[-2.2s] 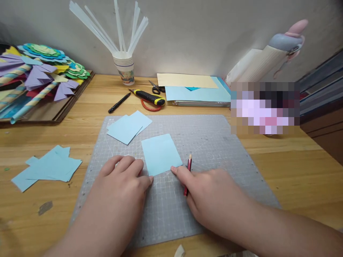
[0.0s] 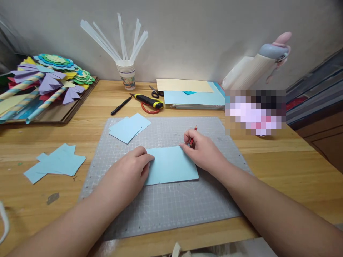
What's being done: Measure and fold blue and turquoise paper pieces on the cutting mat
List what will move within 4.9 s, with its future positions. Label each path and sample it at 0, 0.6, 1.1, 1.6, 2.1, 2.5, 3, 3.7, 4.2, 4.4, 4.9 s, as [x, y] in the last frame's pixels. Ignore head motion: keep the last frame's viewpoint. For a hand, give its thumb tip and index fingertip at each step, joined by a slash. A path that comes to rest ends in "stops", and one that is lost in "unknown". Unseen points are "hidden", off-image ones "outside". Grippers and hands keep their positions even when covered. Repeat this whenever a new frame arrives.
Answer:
red and black pencil: [193, 138] [192, 141] [198, 145] [201, 156] [205, 167] [215, 144] [194, 129] [170, 150] stops
light blue creased paper sheet: [167, 165] [165, 166] [164, 165] [163, 166] [155, 168] [145, 168] [146, 168] [155, 156] stops
light blue paper square: hidden hidden hidden hidden [178, 164] [189, 147] [175, 129] [179, 130] stops
left hand: [147, 163]/[154, 164] [149, 160]/[157, 153] [148, 161]/[151, 158] [152, 156]/[150, 160] [152, 156]/[151, 159] [143, 148]/[139, 144] [144, 159]/[138, 160] [152, 171]/[151, 174] [152, 163]/[147, 168] [145, 156]/[145, 159] [159, 205]/[166, 180]
right hand: [183, 145]/[187, 145] [191, 150]/[190, 149] [189, 148]/[197, 149] [194, 157]/[198, 158] [195, 168]/[202, 170] [206, 145]/[214, 146] [178, 136]/[187, 134] [174, 167]/[168, 172] [167, 164]/[166, 164] [168, 161]/[166, 161] [168, 163]/[165, 164]

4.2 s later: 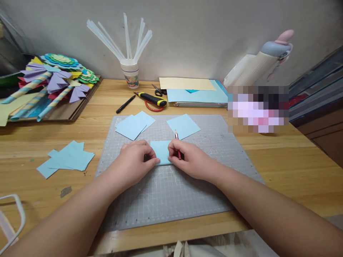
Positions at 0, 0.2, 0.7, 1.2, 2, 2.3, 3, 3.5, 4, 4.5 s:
red and black pencil: [178, 146] [178, 145] [176, 145] [170, 147] [170, 150] [169, 150] [169, 150] [169, 150] [177, 152] [179, 161]
left hand: [159, 158]/[154, 163] [152, 151]/[152, 154] [166, 197]/[172, 174] [165, 198]/[170, 174] [168, 196]/[170, 180] [167, 197]/[170, 180] [165, 196]/[168, 180] [167, 198]/[168, 181] [166, 196]/[167, 182] [164, 195]/[167, 182]
right hand: [173, 158]/[172, 159] [174, 156]/[172, 156] [174, 158]/[172, 159] [163, 159]/[165, 160] [165, 165]/[165, 165] [164, 165]/[165, 164] [165, 165]/[164, 165] [166, 165]/[164, 165] [169, 168]/[165, 169] [174, 175]/[159, 171]

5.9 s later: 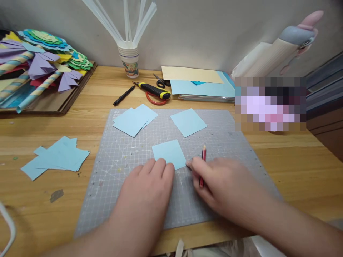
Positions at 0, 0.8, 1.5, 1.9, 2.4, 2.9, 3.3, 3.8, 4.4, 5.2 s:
red and black pencil: [203, 166] [201, 139] [198, 151] [232, 126] [196, 156] [225, 129] [224, 133] [210, 141] [207, 150] [211, 143]
light blue creased paper sheet: [169, 153] [191, 175] [181, 170] [180, 164] [181, 189] [201, 166] [185, 154] [179, 162] [180, 179] [179, 173]
left hand: [163, 183]/[167, 186] [175, 163]/[170, 167] [173, 167]/[177, 172] [167, 155]/[162, 162] [174, 169]/[175, 174] [157, 161]/[153, 166] [175, 154]/[163, 160] [170, 151]/[168, 147] [170, 152]/[170, 151] [176, 159]/[171, 163]
right hand: [198, 175]/[195, 177] [188, 146]/[197, 149] [191, 167]/[189, 175] [211, 140]/[207, 145] [184, 172]/[188, 177] [209, 144]/[216, 150] [202, 140]/[205, 146] [193, 145]/[190, 138] [185, 154]/[179, 151] [194, 154]/[186, 146]

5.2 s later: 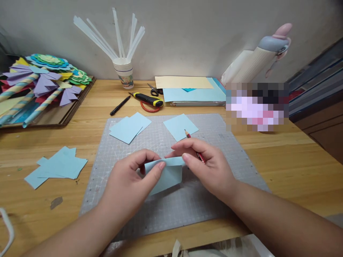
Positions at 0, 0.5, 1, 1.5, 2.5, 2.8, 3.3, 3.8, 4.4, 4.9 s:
red and black pencil: [195, 146] [193, 151] [190, 153] [190, 154] [192, 144] [185, 144] [192, 144] [192, 147] [198, 148] [197, 151]
light blue creased paper sheet: [167, 175] [167, 174] [167, 178] [174, 186] [172, 166] [180, 168] [179, 169] [179, 171] [178, 164] [178, 164]
left hand: [164, 163]/[161, 166] [163, 165]/[160, 172] [160, 162]/[158, 165] [163, 168]/[160, 177] [157, 154]/[155, 152] [158, 168]/[164, 151] [160, 166]/[165, 158] [159, 166]/[166, 155] [157, 167]/[164, 160] [155, 168]/[163, 158]
right hand: [180, 157]/[172, 150] [177, 164]/[175, 167] [174, 165]/[179, 171] [174, 165]/[180, 172] [174, 150]/[179, 144] [176, 155]/[183, 154] [192, 155]/[192, 156] [193, 158]/[192, 158] [188, 152]/[195, 154] [191, 158]/[194, 159]

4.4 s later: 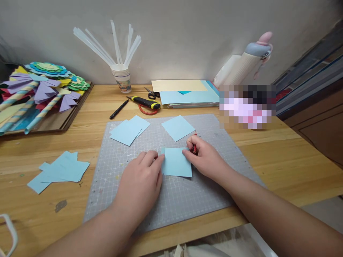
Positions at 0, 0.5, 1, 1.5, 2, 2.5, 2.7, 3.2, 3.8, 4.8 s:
red and black pencil: [195, 146] [194, 149] [197, 159] [199, 166] [206, 161] [206, 110] [201, 112] [179, 132] [181, 130] [179, 138]
light blue creased paper sheet: [177, 162] [177, 163] [176, 162] [177, 162] [184, 162] [179, 117] [177, 114] [159, 139] [162, 136] [163, 140]
narrow light blue paper strip: hidden hidden hidden [161, 156] [162, 160] [161, 165] [159, 166] hidden hidden hidden
stack of light blue paper squares: [129, 130] [129, 130] [129, 130] [129, 130] [129, 130] [129, 130] [129, 130] [129, 130] [134, 124] hidden
left hand: [158, 166]/[164, 159] [155, 168]/[163, 158] [155, 172]/[161, 169] [156, 171]/[160, 169] [157, 165]/[161, 168] [168, 152]/[163, 152] [160, 155]/[157, 153] [113, 136]/[107, 130] [133, 120]/[129, 119] unknown
right hand: [186, 151]/[193, 152] [189, 156]/[192, 157] [188, 162]/[194, 164] [190, 165]/[196, 169] [199, 168]/[203, 172] [196, 121]/[201, 124] [189, 119]/[196, 120] [172, 141]/[178, 143] [174, 138]/[181, 141] [168, 144]/[176, 144]

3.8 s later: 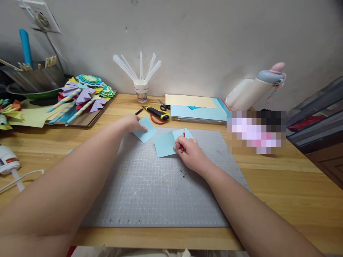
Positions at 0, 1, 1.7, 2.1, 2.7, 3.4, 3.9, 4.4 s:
red and black pencil: [183, 141] [179, 149] [187, 141] [182, 142] [181, 142] [206, 130] [200, 131] [202, 132]
light blue creased paper sheet: [165, 144] [165, 148] [160, 145] [161, 148] [161, 147] [136, 129] stops
light blue paper square: [183, 136] [183, 136] [183, 136] [183, 136] [183, 136] [183, 136] [178, 142] [182, 135]
stack of light blue paper squares: [144, 130] hidden [159, 145] [161, 148] [160, 147] [136, 129] stops
right hand: [176, 148]/[181, 151] [169, 152]/[176, 153] [170, 147]/[173, 142] [169, 149]/[168, 144] [169, 149]/[167, 146] [192, 133]/[200, 129] [182, 140]/[192, 132] [189, 134]/[196, 130]

